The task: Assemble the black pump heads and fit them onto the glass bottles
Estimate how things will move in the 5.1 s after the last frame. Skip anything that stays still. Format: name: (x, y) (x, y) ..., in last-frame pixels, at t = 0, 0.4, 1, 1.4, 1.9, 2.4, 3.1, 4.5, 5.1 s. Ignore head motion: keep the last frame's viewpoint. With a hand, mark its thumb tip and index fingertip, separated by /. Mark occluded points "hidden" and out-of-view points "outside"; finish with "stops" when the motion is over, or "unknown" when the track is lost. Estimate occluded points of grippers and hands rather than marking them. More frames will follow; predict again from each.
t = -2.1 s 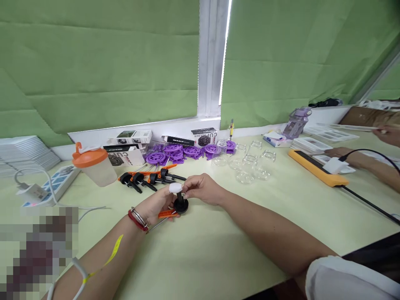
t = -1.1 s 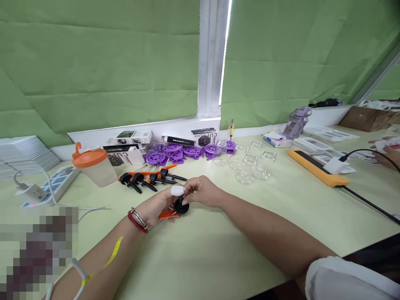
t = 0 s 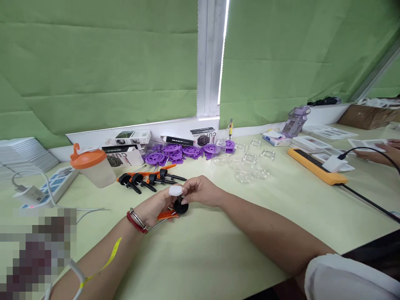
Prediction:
black pump head with orange lever: (179, 205) (179, 205) (179, 205) (179, 205) (179, 205) (179, 205) (179, 205) (179, 202) (183, 185)
left hand: (183, 190)/(186, 193) (182, 188)/(187, 192) (181, 188)/(186, 194) (180, 187)/(186, 192) (179, 187)/(187, 192) (179, 187)/(187, 191) (180, 185)/(187, 192) (177, 178)/(186, 193) (181, 193)/(190, 178)
right hand: (183, 206)/(184, 196) (182, 207)/(185, 196) (181, 206)/(186, 195) (181, 205)/(187, 196) (182, 205)/(185, 196) (181, 204)/(185, 197) (181, 204)/(184, 196) (181, 197)/(185, 188) (177, 184)/(179, 203)

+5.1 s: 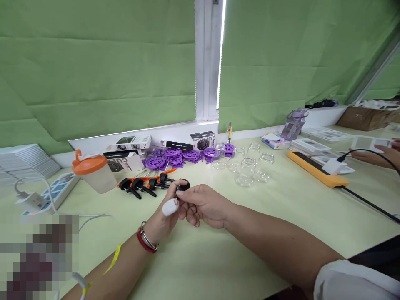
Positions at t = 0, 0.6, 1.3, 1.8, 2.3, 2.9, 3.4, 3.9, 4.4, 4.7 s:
black pump head with orange lever: (182, 189) (184, 168) (181, 174) (181, 175) (181, 175) (181, 175) (179, 174) (181, 180) (193, 190) (193, 188)
black pump head with orange lever: (164, 178) (164, 178) (164, 178) (164, 178) (164, 178) (164, 178) (162, 178) (165, 184) (179, 193) (180, 191)
black pump head with orange lever: (152, 182) (152, 182) (152, 182) (152, 182) hidden hidden (153, 185) (151, 189) (164, 199) (165, 196)
black pump head with orange lever: (125, 184) (125, 184) (125, 184) (125, 184) (125, 184) (123, 185) (121, 185) (126, 191) (134, 202) (136, 200)
left hand: (181, 198)/(190, 182) (176, 190)/(172, 187) (173, 190)/(175, 195) (174, 190)/(176, 196) (167, 186)/(164, 195) (149, 180)/(140, 172) (149, 180)/(146, 173) (152, 186)/(151, 182) (164, 197)/(162, 193) (165, 195)/(162, 191)
right hand: (177, 189)/(178, 208) (200, 177)/(199, 180) (200, 177)/(197, 176) (200, 178)/(197, 175) (201, 176)/(198, 172) unknown

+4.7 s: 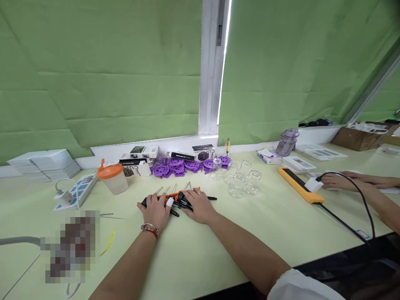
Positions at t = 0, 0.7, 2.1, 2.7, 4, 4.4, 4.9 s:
black pump head with orange lever: (181, 197) (183, 195) (185, 197) (186, 197) (165, 193) (170, 196) (178, 202)
clear glass bottle: (236, 187) (236, 187) (226, 184) (225, 185) (209, 187) (207, 193) (200, 199)
left hand: (169, 199)/(166, 195) (168, 197)/(164, 189) (194, 198)/(200, 194) (196, 198)/(203, 192) (170, 196)/(166, 186) (176, 201)/(173, 190) (183, 207)/(183, 195)
right hand: (183, 210)/(182, 191) (226, 182)/(241, 170) (222, 194)/(230, 179) (221, 195)/(229, 180) (216, 190)/(216, 178) (213, 194)/(213, 182) (208, 201)/(208, 186)

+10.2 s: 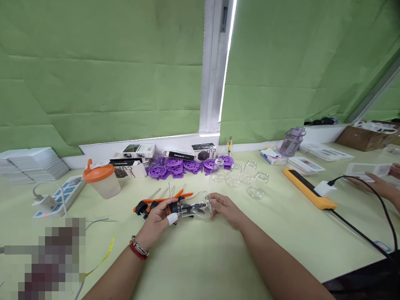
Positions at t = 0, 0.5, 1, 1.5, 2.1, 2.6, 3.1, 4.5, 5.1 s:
black pump head with orange lever: (174, 208) (174, 209) (174, 208) (174, 208) (174, 207) (173, 207) (174, 209) (199, 172) (198, 164)
clear glass bottle: (197, 206) (198, 208) (198, 208) (198, 208) (197, 207) (197, 207) (198, 208) (207, 190) (198, 178)
left hand: (180, 214)/(179, 201) (180, 215)/(181, 202) (180, 214)/(180, 201) (180, 215)/(180, 201) (179, 214)/(179, 201) (179, 214)/(179, 201) (180, 214)/(179, 201) (174, 212)/(172, 193) (174, 214)/(174, 195)
right hand: (211, 201)/(206, 200) (213, 199)/(204, 203) (212, 203)/(204, 198) (212, 202)/(205, 197) (210, 209)/(205, 191) (209, 206)/(205, 193) (209, 201)/(204, 196) (203, 194)/(210, 180) (195, 183)/(203, 172)

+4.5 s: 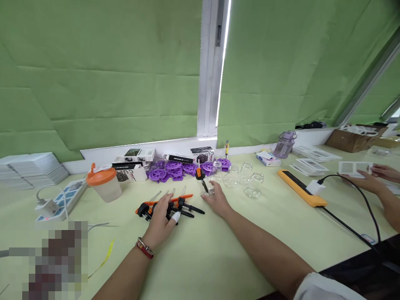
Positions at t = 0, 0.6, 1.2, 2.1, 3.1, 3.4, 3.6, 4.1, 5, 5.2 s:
black pump head with orange lever: (182, 202) (182, 202) (182, 202) (185, 209) (175, 203) (172, 201) (169, 201) (180, 206) stops
black pump head with orange lever: (199, 173) (198, 166) stops
clear glass bottle: (207, 190) (198, 180) stops
clear glass bottle: (216, 172) (216, 172) (217, 173) (216, 173) (217, 190) (214, 195) (212, 195) (204, 202) stops
left hand: (176, 212)/(174, 194) (176, 214)/(175, 196) (178, 210)/(182, 197) (184, 215)/(189, 204) (178, 209)/(178, 196) unknown
right hand: (203, 195)/(209, 181) (195, 185)/(203, 174) (212, 179)/(219, 170) (211, 179)/(221, 172) (216, 194)/(219, 180) (222, 187)/(221, 183) (221, 186)/(219, 184) (210, 196)/(209, 191) (209, 198)/(209, 194) (209, 196)/(208, 195)

